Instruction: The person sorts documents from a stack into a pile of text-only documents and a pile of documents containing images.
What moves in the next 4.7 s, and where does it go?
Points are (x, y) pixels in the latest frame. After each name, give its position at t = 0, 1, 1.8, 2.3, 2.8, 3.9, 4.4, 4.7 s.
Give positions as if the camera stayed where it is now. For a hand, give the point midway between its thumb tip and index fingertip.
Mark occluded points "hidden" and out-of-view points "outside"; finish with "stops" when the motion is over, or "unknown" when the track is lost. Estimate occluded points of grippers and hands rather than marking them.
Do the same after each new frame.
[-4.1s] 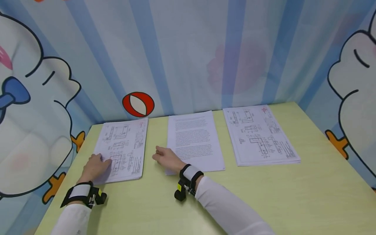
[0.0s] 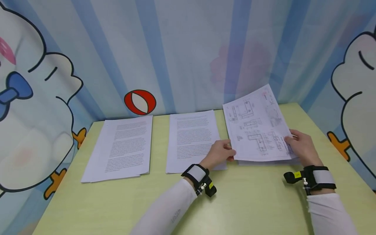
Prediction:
technical drawing sheet with red stamp: (257, 126) (260, 134) stops
plain text sheet: (125, 146) (125, 146) (125, 146) (125, 146) (125, 146) (129, 145) (134, 146) (137, 145)
left hand: (230, 144) (236, 149) (202, 133) (161, 134) (137, 136) (116, 149) (119, 150) (123, 150)
right hand: (278, 131) (279, 132) (259, 124) (230, 126) (196, 129) (161, 144) (152, 150) (153, 149)

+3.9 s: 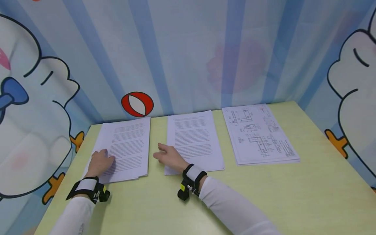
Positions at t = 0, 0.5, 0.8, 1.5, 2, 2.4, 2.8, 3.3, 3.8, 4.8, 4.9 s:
plain text sheet: (125, 148) (128, 148) (132, 148) (141, 133) (156, 121) (182, 125) (193, 135) (194, 141) stops
left hand: (114, 151) (117, 152) (121, 152) (123, 140) (144, 132) (165, 134) (174, 141) (172, 146) (171, 148) (142, 135) (136, 136)
right hand: (159, 146) (150, 152) (152, 151) (165, 141) (183, 131) (204, 128) (214, 135) (213, 141) (214, 149) (195, 129) (191, 129)

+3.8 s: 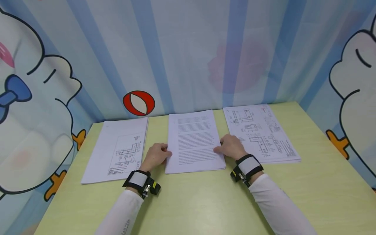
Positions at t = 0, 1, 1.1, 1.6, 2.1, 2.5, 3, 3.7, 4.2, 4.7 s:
sheet with small technical drawing: (117, 149) (117, 149) (117, 149) (117, 149) (117, 149) (121, 149) (124, 149) (139, 146) (147, 134) (159, 120)
left hand: (172, 147) (143, 134) (138, 135) (117, 146) (113, 153) (114, 153) (118, 153) (131, 152) (130, 143) (141, 133)
right hand: (214, 148) (197, 128) (192, 128) (169, 136) (156, 148) (152, 152) (154, 150) (156, 151) (166, 141) (181, 130)

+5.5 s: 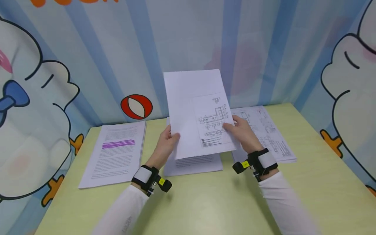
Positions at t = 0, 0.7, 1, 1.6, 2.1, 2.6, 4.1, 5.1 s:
sheet with small technical drawing: (199, 114) (238, 119) (248, 126) (253, 132) stops
left hand: (179, 127) (215, 134) (222, 138) (229, 149) (232, 143) (233, 142) (157, 135) (117, 150)
right hand: (221, 120) (259, 120) (265, 124) (271, 130) (276, 134) (277, 138) (208, 128) (165, 138)

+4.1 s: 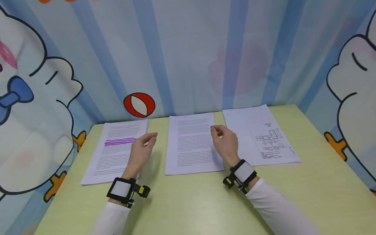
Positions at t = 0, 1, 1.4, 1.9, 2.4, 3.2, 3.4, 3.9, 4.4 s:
text sheet with purple highlighting: (117, 151) (117, 151) (117, 151) (121, 149) (132, 148) (146, 132) (154, 125) (175, 120) (193, 132)
left hand: (159, 134) (119, 147) (110, 153) (112, 154) (121, 153) (128, 142) (134, 137) (155, 134) (171, 142)
right hand: (211, 127) (168, 137) (157, 147) (151, 152) (150, 151) (169, 141) (178, 135) (199, 129) (213, 137)

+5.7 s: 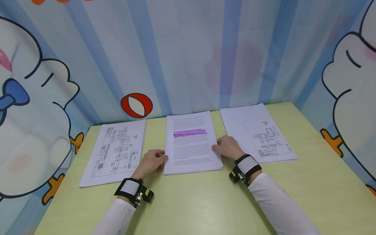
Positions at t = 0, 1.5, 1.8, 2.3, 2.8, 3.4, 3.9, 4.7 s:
technical drawing sheet with red line: (115, 151) (115, 151) (115, 151) (120, 149) (126, 148) (135, 144) (142, 139) (166, 116)
left hand: (168, 152) (110, 151) (108, 154) (108, 154) (111, 155) (121, 154) (131, 148) (152, 131)
right hand: (213, 143) (161, 141) (156, 145) (149, 153) (147, 153) (148, 152) (159, 146) (189, 129)

